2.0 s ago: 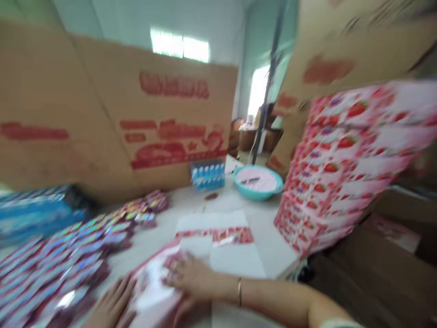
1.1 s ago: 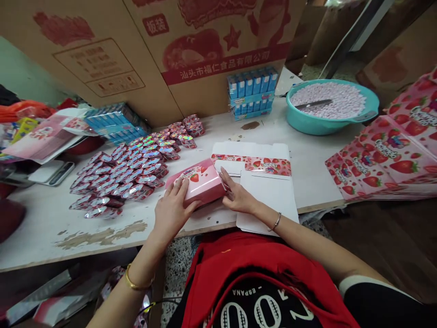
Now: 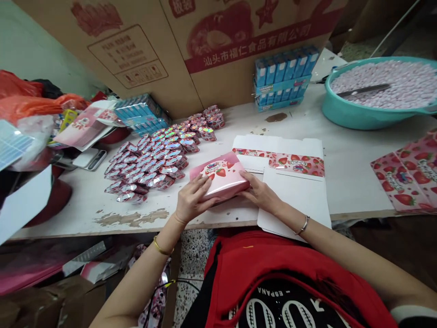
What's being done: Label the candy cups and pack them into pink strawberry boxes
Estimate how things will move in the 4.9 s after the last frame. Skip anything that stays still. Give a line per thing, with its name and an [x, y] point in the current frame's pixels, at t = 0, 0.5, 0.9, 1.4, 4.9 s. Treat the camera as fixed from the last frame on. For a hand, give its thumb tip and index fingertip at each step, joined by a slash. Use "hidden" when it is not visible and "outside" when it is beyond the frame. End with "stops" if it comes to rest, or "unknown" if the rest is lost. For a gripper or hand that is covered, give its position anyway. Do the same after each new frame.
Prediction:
pink strawberry box: [218, 177] [220, 178] [220, 179] [219, 178] [290, 118]
pink strawberry box: [296, 182] [296, 182] [296, 182] [296, 182] [237, 161]
left hand: [217, 198]/[213, 181] [219, 195]/[216, 181] [216, 201]/[218, 183] [216, 200]/[219, 185] [192, 135]/[167, 117]
right hand: [239, 192]/[238, 170] [239, 192]/[240, 170] [239, 191]/[239, 170] [243, 190]/[236, 175] [295, 91]/[234, 125]

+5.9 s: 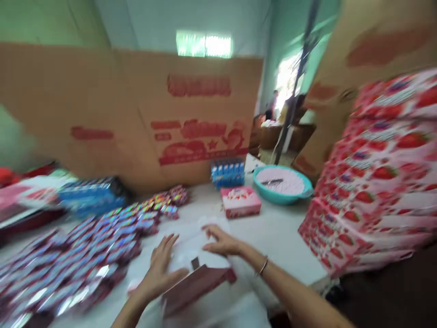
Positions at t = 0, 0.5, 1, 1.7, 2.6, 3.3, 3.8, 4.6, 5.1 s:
pink strawberry box: [195, 272] [200, 285] [197, 285] [196, 250] [213, 251] [208, 244] [214, 239] [210, 231] [208, 225]
pair of foil-topped candy cups: [178, 194] [178, 194] [178, 194] [178, 194] [178, 200] [165, 235] [217, 214] stops
pair of foil-topped candy cups: hidden hidden hidden hidden hidden [178, 193] [178, 193] [169, 207] [225, 232]
left hand: [185, 269]/[180, 240] [193, 278]/[174, 243] [189, 291]/[160, 261] [159, 258]/[163, 243] [186, 214]/[185, 197] [171, 245]/[170, 222] [192, 205]/[192, 210] [176, 213]/[173, 198] [231, 251]/[232, 225]
right hand: [202, 253]/[203, 239] [209, 283]/[207, 240] [212, 273]/[223, 236] outside/[165, 305] [231, 236]/[228, 231] [228, 241]/[227, 221] [234, 235]/[234, 220] unknown

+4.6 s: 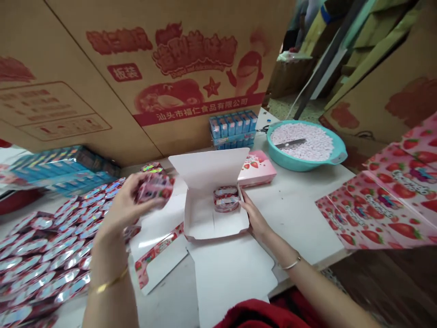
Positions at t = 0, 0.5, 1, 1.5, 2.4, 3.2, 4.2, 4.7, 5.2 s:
pair of foil-topped candy cups: [154, 188] [233, 209] [222, 217] [222, 217] [224, 220] [221, 219] [223, 215] [227, 216] [227, 216]
pair of foil-topped candy cups: hidden hidden [142, 201] [144, 200] [203, 199] stops
pair of foil-topped candy cups: hidden [156, 183] [156, 183] [156, 183] [156, 183] [155, 181] [204, 218] [204, 222] [204, 222]
left hand: [167, 193]/[159, 173] [240, 227]/[240, 200] [134, 208]/[144, 183] [152, 208]/[149, 192] [199, 205]/[204, 189] [167, 186]/[159, 171] [205, 226]/[207, 199] [206, 225]/[201, 196] unknown

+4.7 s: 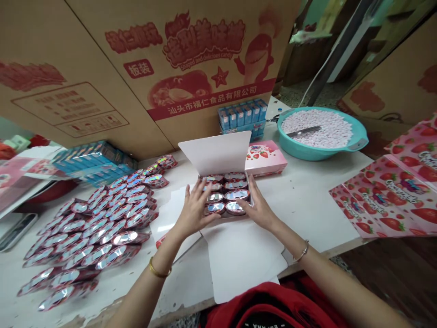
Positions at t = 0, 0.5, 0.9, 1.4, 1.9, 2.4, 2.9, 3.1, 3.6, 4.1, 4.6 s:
pink strawberry box: [224, 191] [221, 194] [220, 194] [228, 201] [226, 196] stops
right hand: [237, 199]/[252, 173] [231, 214]/[235, 179] [230, 217]/[233, 181] [244, 191]/[238, 173] [242, 215]/[241, 182] [254, 213]/[260, 179] [255, 214]/[260, 181] [256, 214]/[255, 184] [249, 212]/[248, 188] stops

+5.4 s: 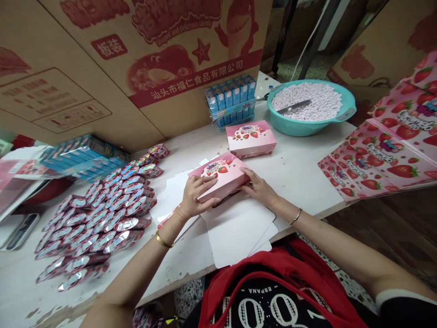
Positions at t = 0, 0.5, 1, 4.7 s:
pink strawberry box: [219, 179] [219, 180] [219, 179] [252, 128]
pink strawberry box: [238, 229] [238, 229] [238, 229] [219, 201]
left hand: [220, 201]/[219, 180] [216, 211]/[219, 183] [219, 213]/[221, 186] unknown
right hand: [242, 187]/[239, 168] [243, 188]/[239, 171] [245, 187]/[237, 173] [215, 194]/[212, 181]

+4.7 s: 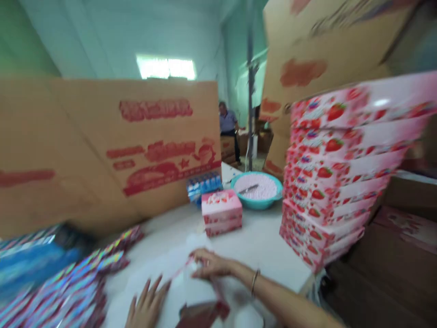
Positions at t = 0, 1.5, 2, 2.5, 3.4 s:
pink strawberry box: [195, 296] [179, 325] outside [163, 325] [175, 277]
pair of foil-topped candy cups: hidden hidden outside outside [186, 267]

